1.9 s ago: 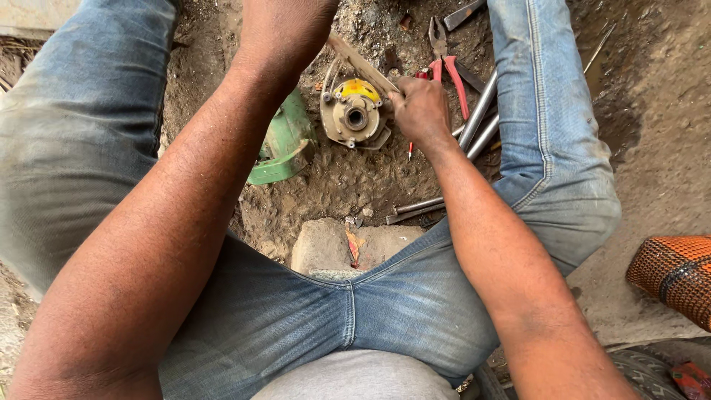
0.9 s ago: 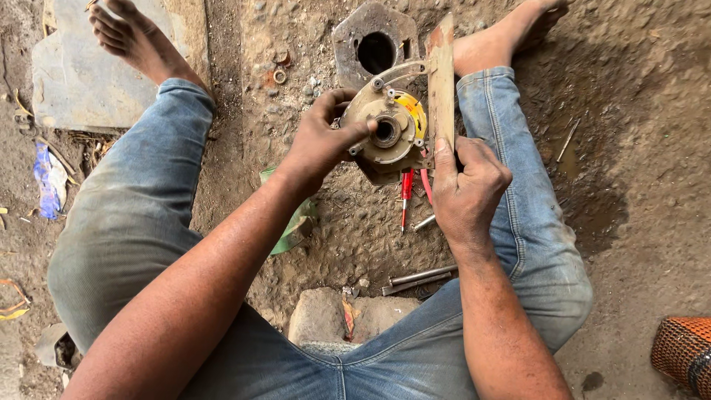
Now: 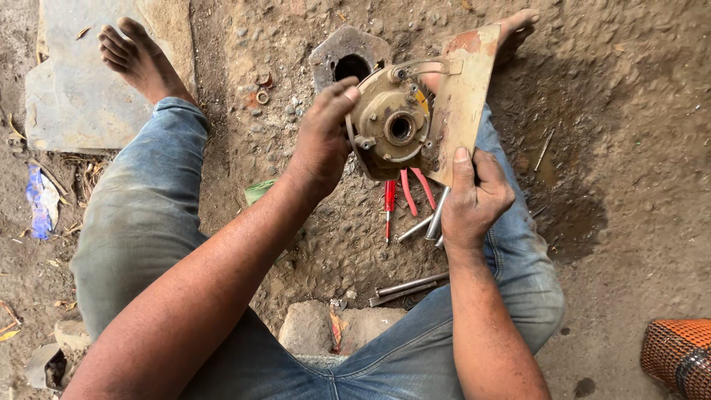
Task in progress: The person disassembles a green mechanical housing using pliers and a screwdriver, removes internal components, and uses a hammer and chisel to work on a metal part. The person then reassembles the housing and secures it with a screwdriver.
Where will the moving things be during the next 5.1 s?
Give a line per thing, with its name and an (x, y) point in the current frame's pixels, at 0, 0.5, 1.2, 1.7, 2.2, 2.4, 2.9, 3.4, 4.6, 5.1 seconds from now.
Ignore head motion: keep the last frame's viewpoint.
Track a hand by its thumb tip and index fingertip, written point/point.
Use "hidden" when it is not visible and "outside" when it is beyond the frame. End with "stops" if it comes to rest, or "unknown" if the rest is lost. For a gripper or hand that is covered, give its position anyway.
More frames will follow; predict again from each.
beige metal gear housing with base plate: (413, 117) (398, 116) (400, 110) (370, 141) (318, 149) (310, 147) (311, 147) (321, 140) (327, 147) (329, 148)
left hand: (349, 91)/(362, 84) (327, 70)/(352, 80) (333, 64)/(352, 75) (369, 134)/(341, 125) (325, 154)/(291, 145) (318, 148)/(287, 143) (317, 154)/(297, 141) (315, 147)/(300, 127) (318, 159)/(306, 143) (312, 180)/(299, 141)
right hand: (463, 150)/(461, 156) (450, 169)/(452, 165) (441, 147)/(437, 157) (407, 152)/(405, 151) (402, 167)/(408, 161) (402, 186)/(412, 179) (394, 172)/(401, 171) (590, 254)/(597, 248) (444, 204)/(447, 199) (438, 188)/(442, 173)

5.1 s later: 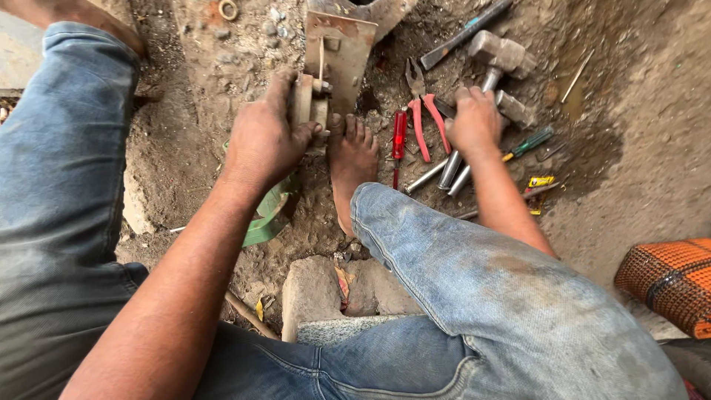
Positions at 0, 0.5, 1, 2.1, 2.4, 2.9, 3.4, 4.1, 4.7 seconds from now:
blue-painted steel chisel: (467, 32) (467, 32) (467, 32) (469, 29) (474, 43) (340, 109) (300, 45) (312, 38) (328, 37)
left hand: (307, 126)/(285, 72) (301, 127)/(283, 70) (293, 127)/(273, 71) (306, 124)/(275, 79) (306, 92)/(281, 68) (324, 98)/(318, 99) (290, 16)/(269, 1) (317, 39)/(311, 28) (338, 35)/(336, 46)
right hand: (449, 123)/(455, 104) (432, 64)/(440, 60) (424, 88)/(422, 92) (434, 37)/(439, 44) (459, 69)/(454, 76) (372, 143)/(378, 128) (427, 107)/(426, 108) (406, 129)/(408, 129) (459, 121)/(459, 122)

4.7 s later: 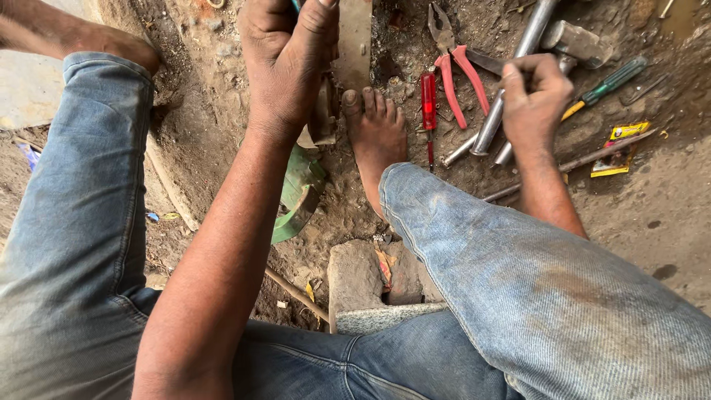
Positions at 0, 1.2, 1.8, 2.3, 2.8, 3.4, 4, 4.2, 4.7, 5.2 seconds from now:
blue-painted steel chisel: (298, 6) hidden hidden outside outside outside outside outside outside (308, 46)
small steel-handled hammer: (561, 69) (561, 69) (561, 69) (611, 53) outside (519, 29) (540, 24) outside outside (475, 45)
left hand: outside/(329, 9) outside/(331, 15) outside/(331, 22) outside (359, 1)/(346, 0) outside/(317, 0) outside outside outside outside/(302, 20)
right hand: (511, 66)/(511, 67) (500, 78)/(532, 61) (536, 86)/(570, 78) (593, 23)/(580, 55) outside/(422, 11) (362, 35)/(370, 42) (318, 81)/(324, 66) (311, 82)/(314, 62) (394, 18)/outside (439, 42)/(445, 33)

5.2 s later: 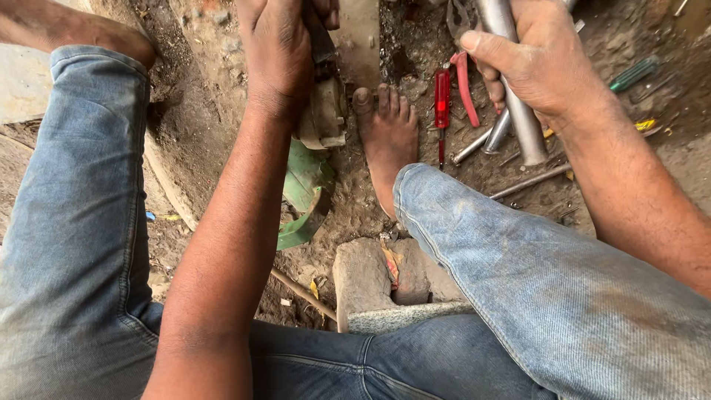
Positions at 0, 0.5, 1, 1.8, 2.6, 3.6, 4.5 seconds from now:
beige metal gear housing with base plate: (336, 78) (336, 78) (336, 78) (336, 78) (336, 78) (303, 77) (352, 85)
blue-painted steel chisel: (320, 39) hidden hidden outside (430, 139) stops
small steel-handled hammer: (505, 44) (512, 49) (575, 16) (459, 39) (490, 54) stops
red-handled pliers: (462, 58) (462, 58) (462, 58) (462, 58) (462, 58) (498, 93) (487, 92)
left hand: outside/(322, 13) outside/(344, 26) outside/(348, 22) (402, 16)/outside (310, 121)/(265, 106) (280, 78)/(271, 76) (276, 70)/(299, 66)
right hand: (468, 40)/(473, 30) (469, 29)/(478, 33) (435, 35)/(448, 36) (462, 62)/(476, 43) (460, 88)/(489, 73) (503, 129)/(524, 125) (404, 98)/(406, 56)

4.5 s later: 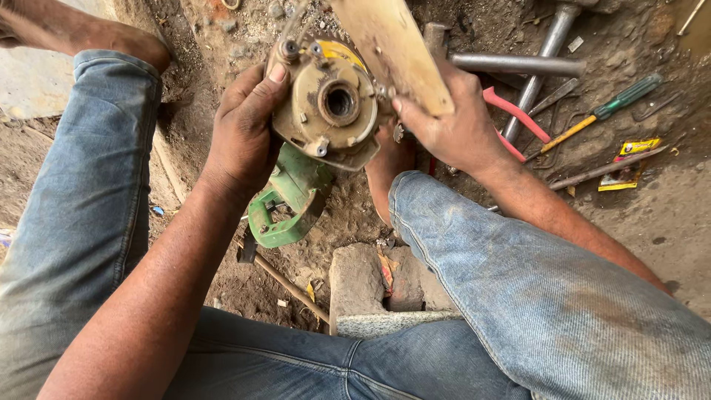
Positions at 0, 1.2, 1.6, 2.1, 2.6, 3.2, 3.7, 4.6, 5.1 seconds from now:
beige metal gear housing with base plate: (347, 89) (331, 72) (335, 72) (326, 74) (318, 78) (318, 79) (304, 76) stops
long steel rod: (583, 177) (583, 177) (583, 177) (583, 177) (583, 177) (583, 177) (574, 200) (517, 191) (517, 191)
left hand: (274, 73)/(298, 70) (300, 94)/(308, 85) (308, 103)/(307, 89) (310, 117)/(292, 90) (305, 121)/(290, 96) (305, 122)/(293, 98) (286, 117)/(280, 96) (283, 120)/(282, 103) (281, 120)/(280, 105)
right hand: (399, 104)/(402, 63) (385, 105)/(382, 55) (389, 104)/(385, 67) (395, 102)/(394, 82) (561, 91)/(565, 96) (622, 131)/(629, 122) (565, 160)/(575, 158) (509, 199)/(519, 196) (552, 223)/(554, 225)

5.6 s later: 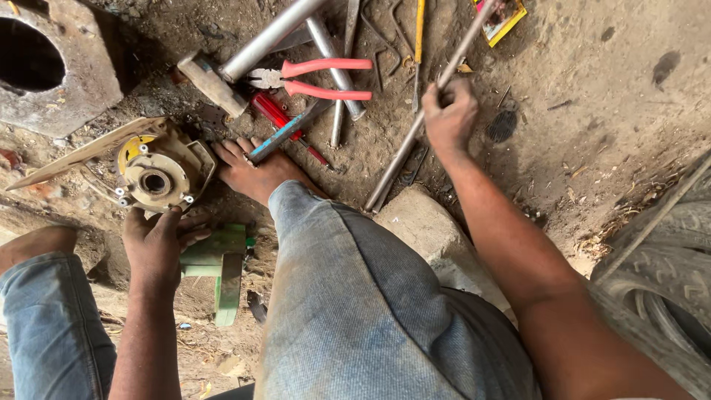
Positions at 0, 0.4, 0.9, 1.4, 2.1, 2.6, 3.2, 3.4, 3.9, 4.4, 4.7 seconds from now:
red-handled pliers: (287, 79) (287, 79) (287, 79) (285, 79) (273, 104) stops
long steel rod: (433, 98) (352, 81) stops
yellow and pink packet: (500, 14) (500, 14) (500, 14) (500, 14) (500, 14) (500, 14) (500, 14) outside outside (624, 11) hidden
right hand: (431, 83)/(437, 87) (385, 98)/(387, 96) (381, 61)/(402, 54) (355, 76)/(365, 64) (356, 139)/(362, 113) (337, 154)/(326, 118) (402, 53)/(410, 36) (438, 26)/(465, 2) outside (430, 4)/outside (445, 58)/(452, 31)

